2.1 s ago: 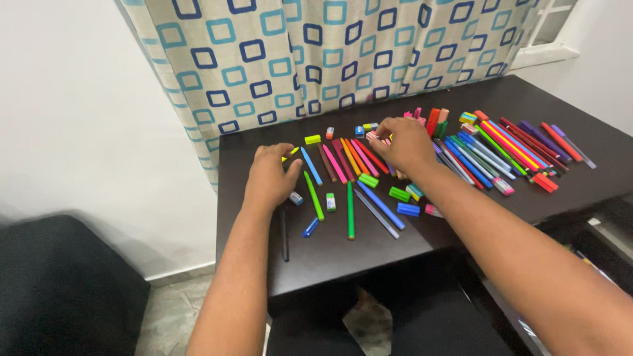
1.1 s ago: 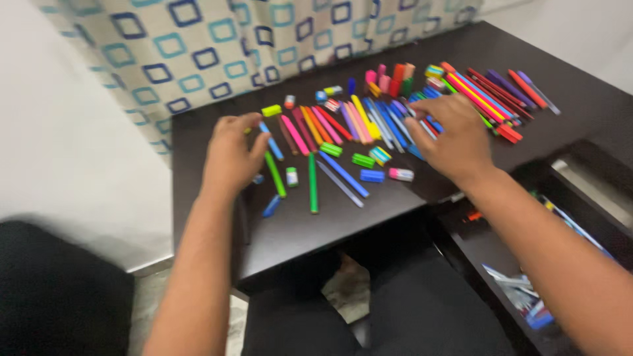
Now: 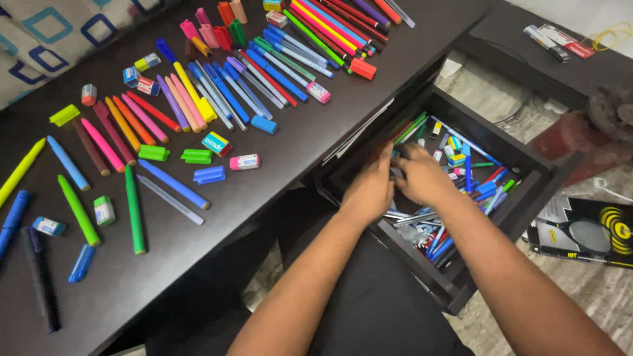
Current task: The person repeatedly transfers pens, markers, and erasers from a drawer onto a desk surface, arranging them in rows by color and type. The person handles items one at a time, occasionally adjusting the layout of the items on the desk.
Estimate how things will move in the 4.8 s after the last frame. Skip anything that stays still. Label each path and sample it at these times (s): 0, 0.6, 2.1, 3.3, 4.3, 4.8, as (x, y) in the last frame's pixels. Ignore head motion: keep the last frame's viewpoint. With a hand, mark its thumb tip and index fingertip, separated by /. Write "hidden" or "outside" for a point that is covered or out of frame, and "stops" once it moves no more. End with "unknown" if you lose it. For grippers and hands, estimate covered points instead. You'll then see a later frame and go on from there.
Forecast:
yellow and blue eraser: hidden hidden (98, 61) (106, 78) stops
left hand: (392, 181)/(386, 140) (391, 188)/(394, 151) outside outside (386, 201)/(388, 175) (400, 206)/(402, 196)
right hand: (395, 180)/(391, 159) (392, 178)/(395, 160) (99, 76)/(79, 51) (238, 179)/(239, 153) (424, 206)/(418, 192) (413, 208)/(413, 199)

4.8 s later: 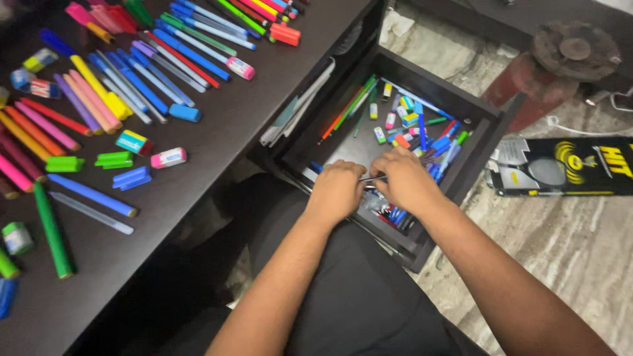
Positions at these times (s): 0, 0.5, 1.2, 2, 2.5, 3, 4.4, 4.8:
silver and black striped pencil: (373, 179) (359, 173) (240, 103) (183, 72) (164, 68) stops
silver and black striped pencil: hidden hidden hidden hidden hidden (360, 193) (331, 168) (367, 121)
left hand: (362, 186)/(363, 175) (337, 187)/(343, 176) (41, 167)/outside (82, 176)/(46, 138) (94, 166)/(39, 125) (288, 183)/(271, 134) (212, 134)/(183, 75) (151, 120)/(112, 80)
right hand: (376, 185)/(375, 177) (372, 177)/(367, 162) (245, 137)/(247, 120) (180, 102)/(179, 85) (362, 163)/(356, 151) (372, 200)/(364, 191) (358, 192)/(362, 183) (383, 172)/(383, 158)

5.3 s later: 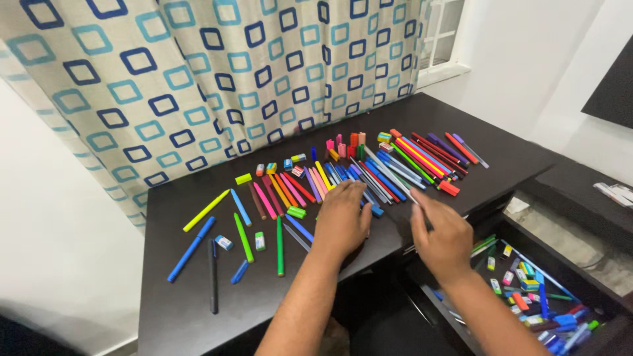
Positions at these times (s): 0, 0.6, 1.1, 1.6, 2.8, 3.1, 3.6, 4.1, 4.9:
silver and black striped pencil: (394, 178) (372, 178) (370, 183) (370, 183) (370, 183) (370, 183) hidden hidden hidden
dark striped pencil: hidden hidden hidden hidden (456, 308) (526, 254) (411, 158) (365, 169) (367, 179)
left hand: (369, 206)/(363, 184) (369, 206)/(364, 188) (369, 207)/(365, 191) (369, 207)/(364, 187) (380, 198)/(361, 172) (379, 196)/(360, 169) (372, 202)/(364, 187) stops
right hand: (414, 206)/(416, 190) (387, 194)/(392, 189) (387, 198)/(387, 187) (415, 273)/(441, 239) (464, 289)/(465, 279) (507, 268)/(511, 262) (422, 201)/(442, 191) (388, 191)/(393, 192) (381, 197)/(388, 198)

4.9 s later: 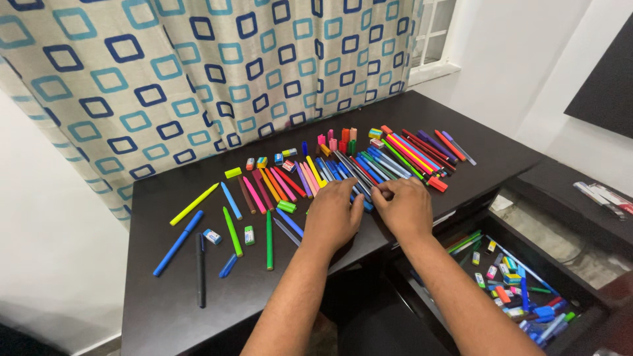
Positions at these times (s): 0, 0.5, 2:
left hand: (362, 198)/(355, 181) (362, 198)/(356, 182) (455, 287)/(466, 278)
right hand: (374, 190)/(381, 191) (385, 186)/(387, 177) (481, 306)/(478, 296)

